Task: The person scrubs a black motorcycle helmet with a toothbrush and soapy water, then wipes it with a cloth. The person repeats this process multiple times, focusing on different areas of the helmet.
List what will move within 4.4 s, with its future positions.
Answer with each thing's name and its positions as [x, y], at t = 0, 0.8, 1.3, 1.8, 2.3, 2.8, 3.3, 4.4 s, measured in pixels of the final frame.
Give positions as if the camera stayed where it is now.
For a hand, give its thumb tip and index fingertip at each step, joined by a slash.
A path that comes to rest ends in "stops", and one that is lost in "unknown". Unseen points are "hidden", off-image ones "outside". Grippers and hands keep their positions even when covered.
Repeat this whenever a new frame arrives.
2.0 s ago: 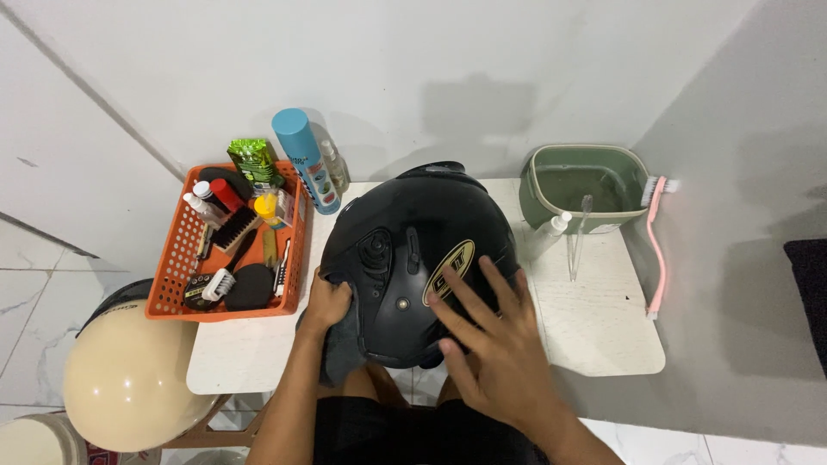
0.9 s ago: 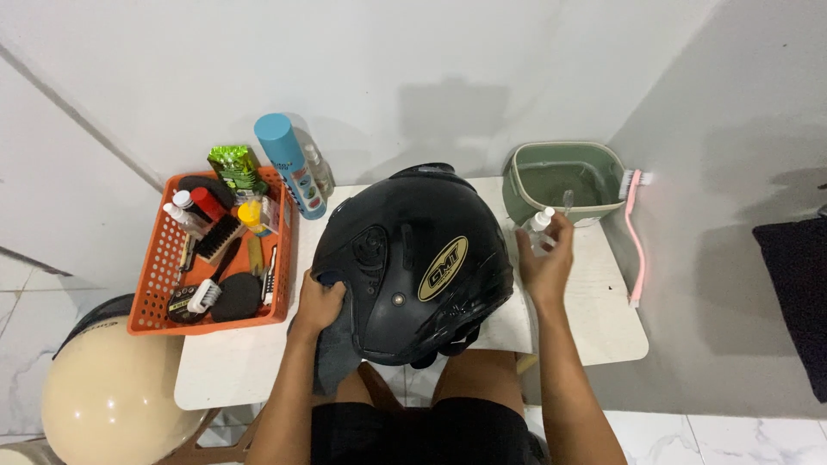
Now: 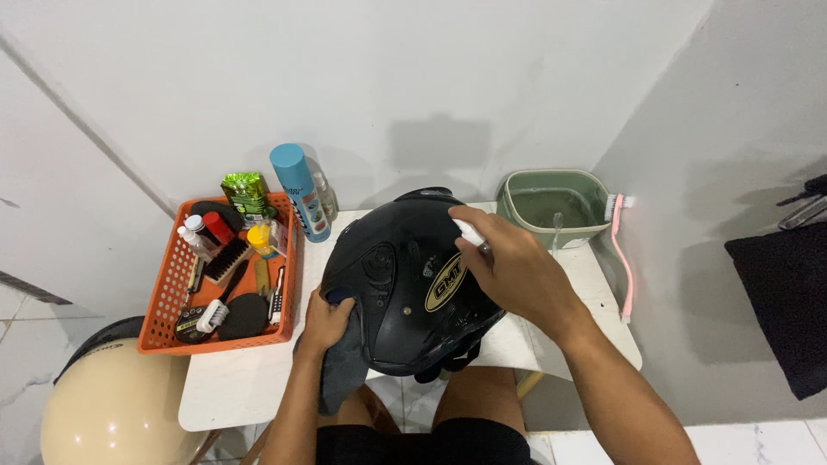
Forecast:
black motorcycle helmet: [413, 284] [413, 286] [414, 284] [412, 285] [411, 285] [408, 280] [400, 276] [400, 267]
small clear spray bottle with white top: [476, 240] [531, 245] [505, 241] stops
clear toothbrush: [556, 236] [556, 236] [556, 236] [505, 273] [478, 269] [488, 271] [467, 295] [427, 273]
left hand: [349, 300]/[353, 284] [342, 304]/[350, 299] [341, 305]/[349, 292] [344, 301]/[343, 300] [348, 298]/[349, 302] [342, 299]/[330, 307] [335, 292]/[340, 294] [340, 289]/[343, 281]
right hand: [460, 247]/[449, 213] [513, 243]/[521, 230] [546, 261]/[574, 241] [528, 284]/[517, 278] [499, 300]/[485, 298] [503, 305]/[492, 303] [482, 309]/[475, 308] [449, 311]/[437, 311]

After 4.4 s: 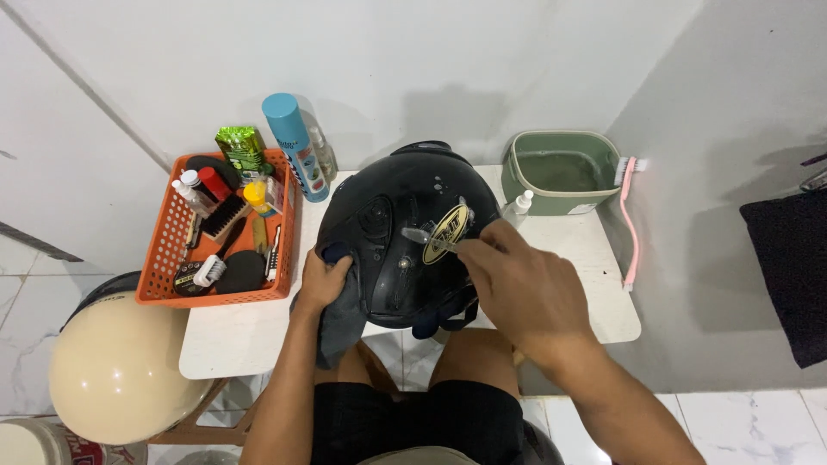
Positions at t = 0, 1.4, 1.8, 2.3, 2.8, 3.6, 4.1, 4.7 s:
black motorcycle helmet: [410, 238] [419, 241] [421, 240] [422, 241] [425, 245] stops
dark grey cloth: [340, 319] [345, 320] [347, 320] [350, 320] [354, 320] stops
clear toothbrush: [439, 243] [519, 283] [467, 320] [517, 277] [535, 261] [521, 246] [510, 248] [466, 279]
left hand: [348, 258]/[351, 250] [354, 257]/[357, 256] [356, 257]/[358, 244] [358, 258]/[361, 245] [361, 259]/[364, 249] [360, 262]/[360, 243] [360, 262]/[361, 244] [364, 261]/[362, 234]
right hand: [461, 284]/[448, 284] [515, 313]/[509, 318] [490, 330]/[483, 326] [517, 317]/[506, 313] [543, 294]/[536, 306] [532, 280]/[525, 283] [517, 270]/[511, 273] [484, 301]/[473, 300]

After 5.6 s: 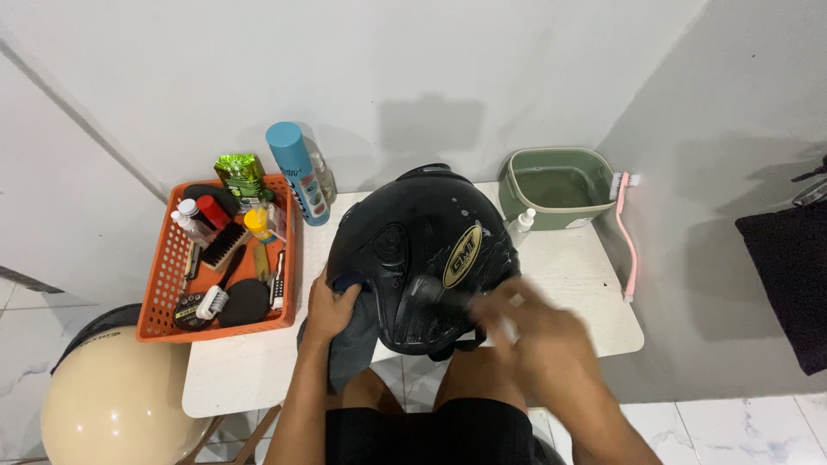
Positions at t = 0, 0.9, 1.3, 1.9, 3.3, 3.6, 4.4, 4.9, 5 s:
clear toothbrush: [452, 300] [432, 345] [464, 282] [455, 323] [464, 314] [509, 270] [530, 256] [566, 211] [559, 206]
right hand: [478, 318]/[475, 313] [464, 333]/[457, 331] [485, 309]/[475, 302] [484, 323]/[478, 321] [500, 318]/[486, 316] [524, 293]/[526, 300] [533, 291]/[530, 299] [568, 230]/[564, 228] [561, 226]/[558, 226]

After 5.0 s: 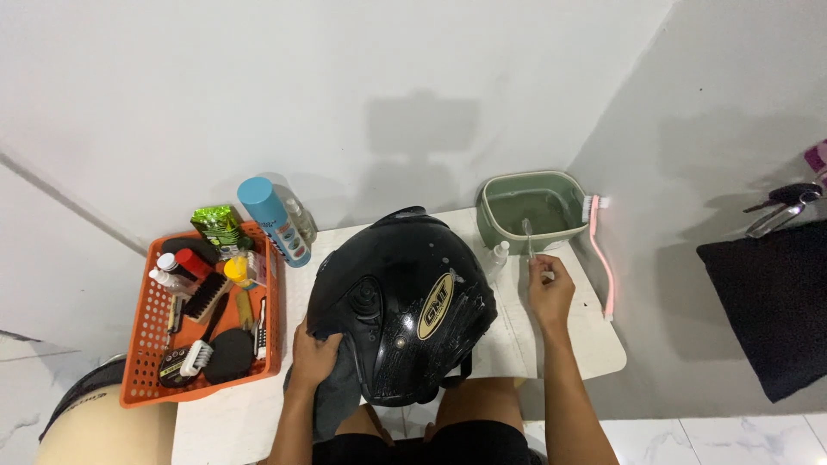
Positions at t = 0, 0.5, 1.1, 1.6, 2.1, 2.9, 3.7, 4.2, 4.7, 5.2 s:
black motorcycle helmet: [402, 307] [398, 313] [396, 319] [399, 317] [396, 315] [395, 319] [396, 318] [392, 324] stops
dark grey cloth: [339, 390] [333, 397] [333, 402] [333, 402] [330, 400] [329, 405] stops
small clear spray bottle with white top: [496, 262] [494, 262] [465, 290] [505, 262] [497, 282] stops
clear toothbrush: [530, 247] [523, 247] [523, 247] [523, 247] [523, 256] [472, 270] [495, 309] [496, 315] [491, 353] [487, 367]
left hand: [340, 326]/[339, 309] [335, 329]/[331, 304] [335, 327]/[329, 305] [335, 329]/[330, 304] [334, 332]/[330, 307] [331, 333]/[327, 309] [329, 341]/[330, 338] [322, 349]/[321, 354] [324, 348]/[320, 356] [322, 347]/[313, 359]
right hand: [536, 261]/[534, 260] [484, 270]/[511, 246] [465, 298]/[447, 263] [489, 261]/[497, 245] [515, 273]/[522, 256] [485, 286]/[479, 272] [504, 335]/[497, 331] [510, 336]/[502, 333] [493, 378]/[488, 375] [499, 386]/[497, 385]

